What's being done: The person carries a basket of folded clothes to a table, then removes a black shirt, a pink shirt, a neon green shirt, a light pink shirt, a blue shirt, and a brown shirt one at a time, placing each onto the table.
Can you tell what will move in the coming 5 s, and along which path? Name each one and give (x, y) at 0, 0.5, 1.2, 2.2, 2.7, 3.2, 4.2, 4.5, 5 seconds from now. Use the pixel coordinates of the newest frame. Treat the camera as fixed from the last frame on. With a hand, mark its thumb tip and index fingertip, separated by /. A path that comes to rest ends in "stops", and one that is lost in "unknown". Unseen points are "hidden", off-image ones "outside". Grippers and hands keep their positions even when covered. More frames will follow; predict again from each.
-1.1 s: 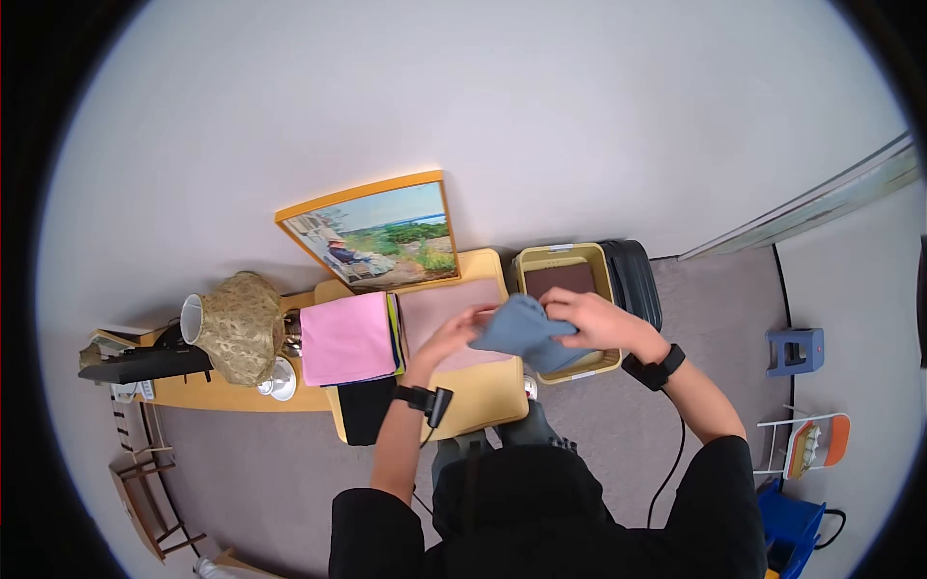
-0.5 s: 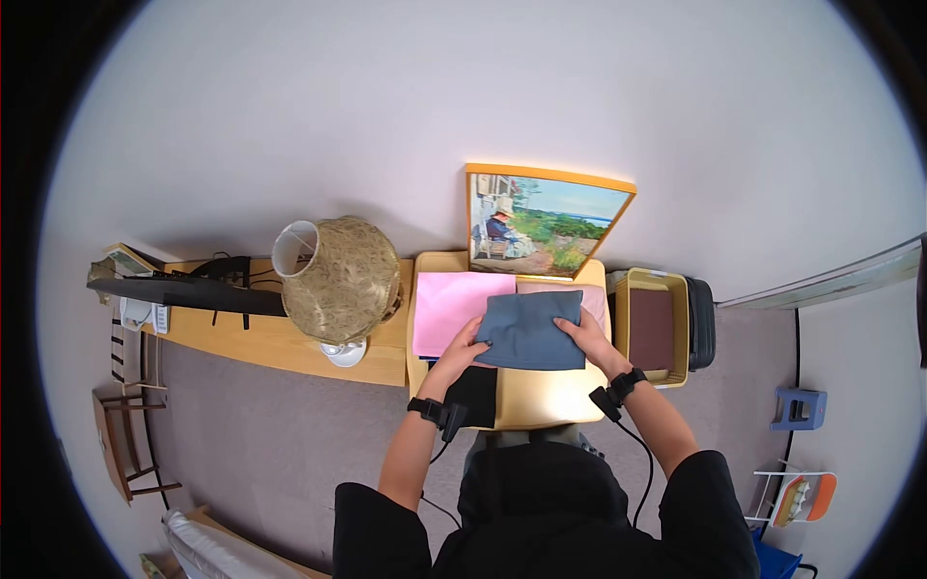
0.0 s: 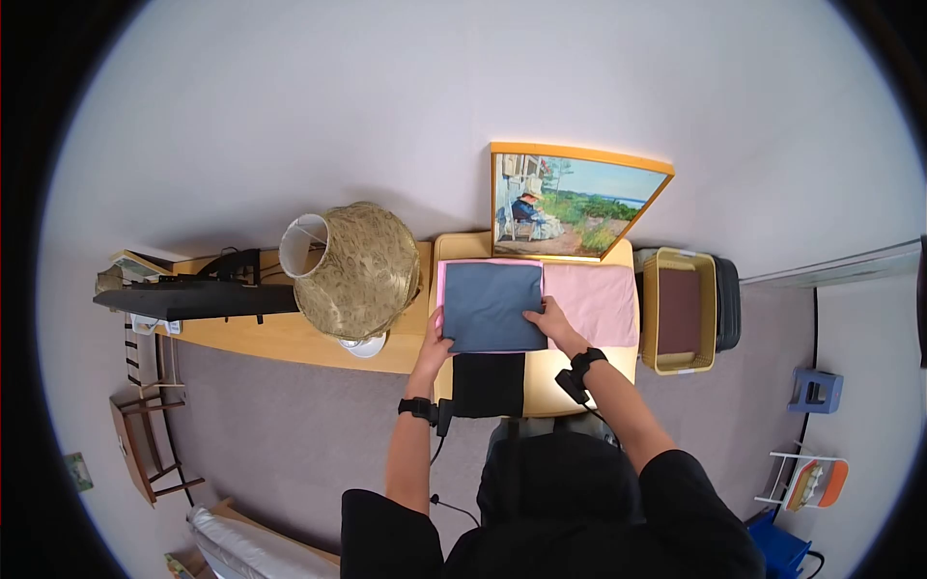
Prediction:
folded brown shirt: (679, 311) (679, 311) (679, 311) (679, 311) (680, 309) (683, 321) (695, 334) (658, 358) (600, 296)
left hand: (452, 346)/(446, 309) (443, 343)/(452, 308) (529, 324)/(523, 293) (626, 343)/(626, 316) (624, 363)/(621, 335) (627, 371)/(624, 343) (608, 332)/(619, 323) (614, 371)/(613, 360) (555, 337)/(539, 319)
right hand: (522, 312)/(537, 299) (526, 306)/(535, 284) (622, 356)/(621, 343) (678, 293)/(680, 269) (678, 294)/(678, 273) (687, 310)/(685, 299) (737, 330)/(725, 318) (686, 336)/(676, 332) (636, 301)/(628, 296)

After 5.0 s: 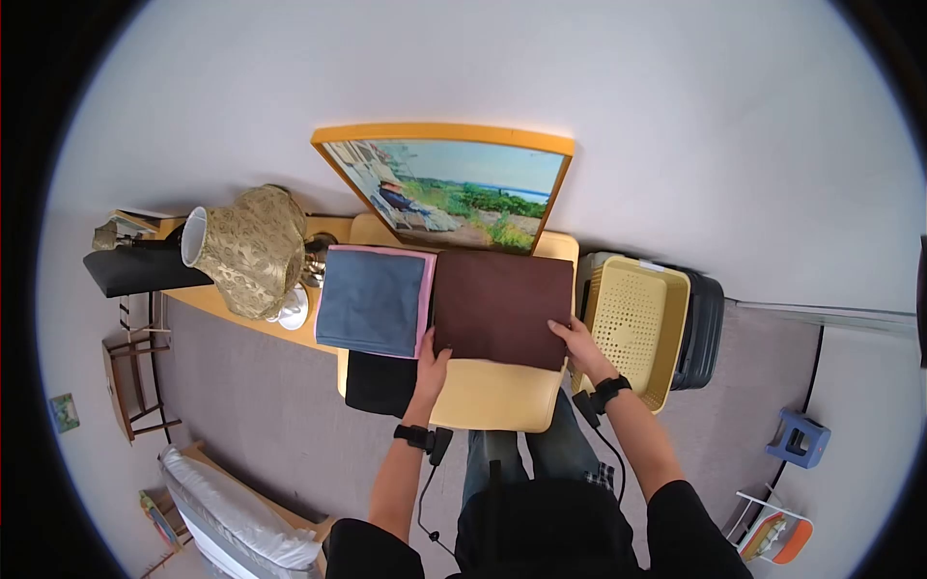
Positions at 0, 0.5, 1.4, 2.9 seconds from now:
left hand: (443, 347)/(430, 323) (445, 348)/(443, 346) (448, 351)/(439, 345) (440, 392)/(448, 390)
right hand: (549, 322)/(546, 312) (554, 361)/(549, 352) (553, 375)/(560, 368) (646, 349)/(645, 336)

